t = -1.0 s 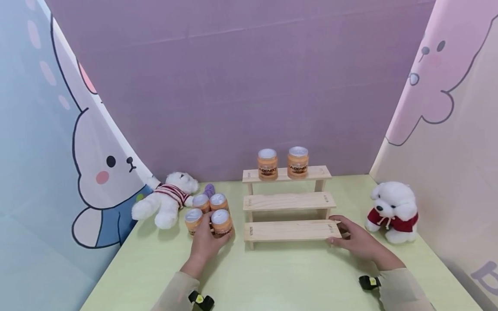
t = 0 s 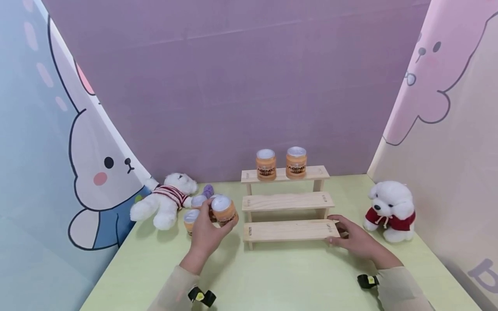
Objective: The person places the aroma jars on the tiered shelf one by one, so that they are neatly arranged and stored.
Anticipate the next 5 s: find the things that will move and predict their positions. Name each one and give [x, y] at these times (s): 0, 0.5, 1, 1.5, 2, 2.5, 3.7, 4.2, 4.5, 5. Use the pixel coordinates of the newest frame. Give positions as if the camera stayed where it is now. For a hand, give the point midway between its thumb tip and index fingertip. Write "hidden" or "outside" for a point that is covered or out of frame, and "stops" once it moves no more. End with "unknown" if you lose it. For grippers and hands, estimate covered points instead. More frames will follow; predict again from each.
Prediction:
orange aroma jar: [223, 209] [236, 203] [248, 198] [259, 195] [267, 194] [272, 194] [295, 191] [298, 191] stops
left hand: [225, 210] [237, 203] [249, 199] [261, 196] [265, 194] [269, 196] [290, 193] [294, 192] stops

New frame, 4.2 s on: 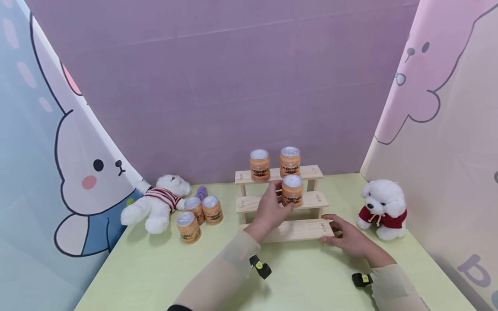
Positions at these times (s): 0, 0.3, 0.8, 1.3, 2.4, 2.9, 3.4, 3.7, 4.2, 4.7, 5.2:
left hand: [288, 192] [289, 192] [290, 192] [290, 192] [273, 199] [243, 204] [203, 209] [188, 211] [189, 216] [186, 219] [187, 224]

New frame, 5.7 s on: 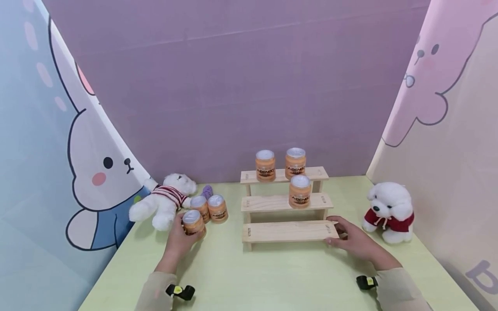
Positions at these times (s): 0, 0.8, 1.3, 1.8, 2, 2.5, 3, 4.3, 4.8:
orange aroma jar: [194, 224] [190, 215] [197, 206] [213, 199] [221, 196] [246, 193] [256, 191] [267, 193] [269, 193]
left hand: [193, 224] [191, 215] [198, 207] [213, 200] [221, 196] [245, 192] [256, 190] [263, 194] [266, 196]

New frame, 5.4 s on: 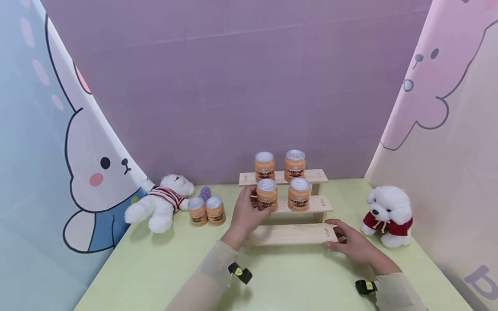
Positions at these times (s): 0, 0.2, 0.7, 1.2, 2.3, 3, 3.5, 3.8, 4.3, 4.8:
orange aroma jar: [216, 211] [216, 211] [216, 211] [216, 211] [222, 212] [224, 212] [224, 212] [224, 212] [223, 212] [224, 205]
left hand: [264, 198] [263, 198] [229, 196] [217, 201] [221, 209] [224, 210] [223, 210] [223, 210] [223, 209] [223, 204]

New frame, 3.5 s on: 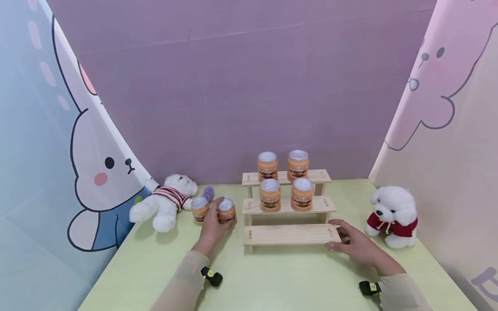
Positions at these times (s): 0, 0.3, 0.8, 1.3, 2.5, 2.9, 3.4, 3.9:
orange aroma jar: [226, 212] [227, 212] [225, 212] [226, 206] [233, 210] [248, 215] [268, 219] [285, 222]
left hand: [226, 210] [226, 210] [226, 209] [226, 203] [233, 210] [248, 214] [269, 219] [286, 221]

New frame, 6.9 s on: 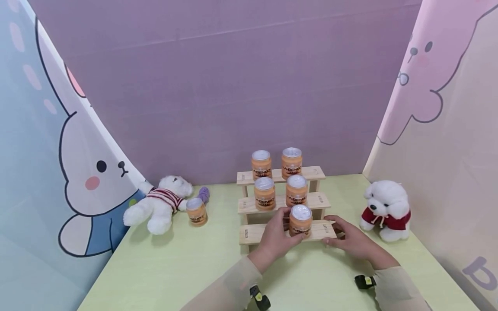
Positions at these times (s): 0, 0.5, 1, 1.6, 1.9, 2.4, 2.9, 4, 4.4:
left hand: [298, 223] [298, 224] [292, 225] [267, 215] [240, 195] [207, 176] [202, 181] [202, 203] [204, 204]

